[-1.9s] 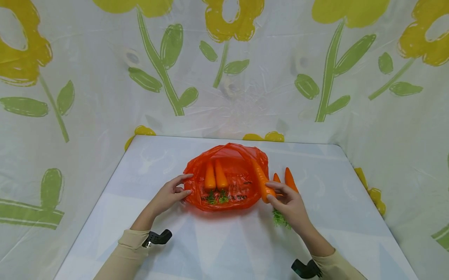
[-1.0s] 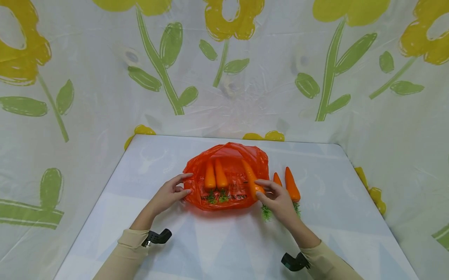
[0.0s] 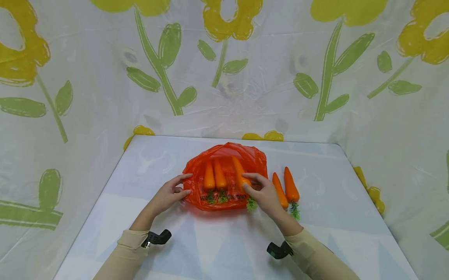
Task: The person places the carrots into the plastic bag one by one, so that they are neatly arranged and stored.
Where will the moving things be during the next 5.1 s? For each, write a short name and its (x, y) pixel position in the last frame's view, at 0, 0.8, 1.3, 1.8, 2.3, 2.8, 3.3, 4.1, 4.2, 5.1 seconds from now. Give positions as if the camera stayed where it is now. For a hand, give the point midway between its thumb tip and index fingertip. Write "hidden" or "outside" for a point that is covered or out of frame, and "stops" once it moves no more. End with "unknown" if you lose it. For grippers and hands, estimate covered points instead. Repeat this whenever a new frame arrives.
orange carrot with green leaves: (241, 176) (234, 173) (232, 170) (231, 170) (230, 172) (226, 176) stops
right hand: (241, 181) (232, 177) (230, 172) (229, 170) (227, 173) (223, 178) stops

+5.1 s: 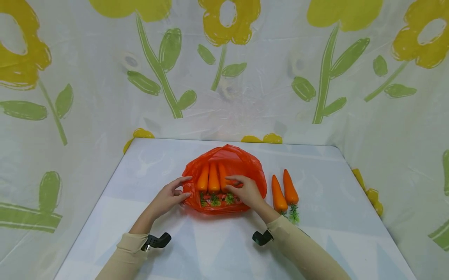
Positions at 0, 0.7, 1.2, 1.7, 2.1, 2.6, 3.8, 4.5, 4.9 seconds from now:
right hand: (224, 183) (228, 185) (234, 186) (241, 186) (248, 186) (255, 185) (272, 185) (279, 185) (285, 186)

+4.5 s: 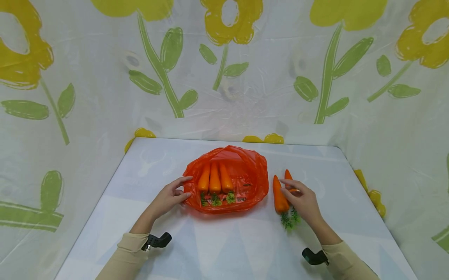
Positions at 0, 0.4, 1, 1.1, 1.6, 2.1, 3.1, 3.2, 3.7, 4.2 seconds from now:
orange carrot with green leaves: (290, 187) (290, 187) (290, 187) (290, 187) (291, 188) (290, 188) (300, 189) stops
right hand: (280, 186) (286, 186) (290, 188) (291, 189) (290, 191) (288, 193) (297, 194) stops

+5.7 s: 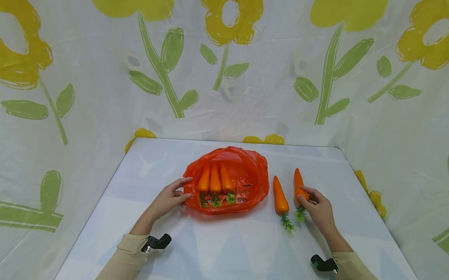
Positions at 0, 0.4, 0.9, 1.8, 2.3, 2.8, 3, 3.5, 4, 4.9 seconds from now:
orange carrot with green leaves: (300, 187) (299, 186) (297, 186) (293, 185) (291, 184) (288, 183) (287, 183) (283, 181) (279, 180) (269, 183)
right hand: (300, 192) (298, 191) (297, 192) (294, 192) (292, 192) (290, 191) (289, 191) (286, 189) (283, 189) (273, 192)

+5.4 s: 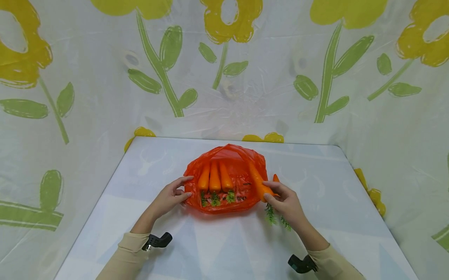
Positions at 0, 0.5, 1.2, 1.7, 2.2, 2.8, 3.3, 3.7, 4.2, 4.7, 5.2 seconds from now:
orange carrot with green leaves: (260, 183) (252, 181) (241, 177) (236, 170) (236, 170) (234, 176) stops
right hand: (262, 190) (253, 186) (241, 178) (234, 171) (233, 171) (231, 177) (230, 180) stops

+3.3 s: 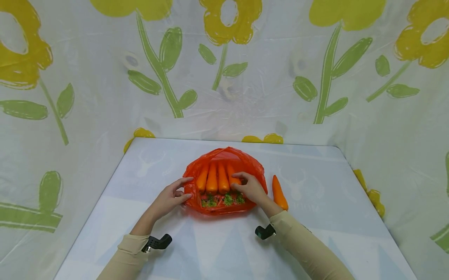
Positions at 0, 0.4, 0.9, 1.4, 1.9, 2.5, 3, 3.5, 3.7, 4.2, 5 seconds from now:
right hand: (230, 180) (228, 183) (228, 183) (229, 183) (231, 184) (236, 185) (241, 186) (247, 185) (251, 184) (258, 184) (266, 186)

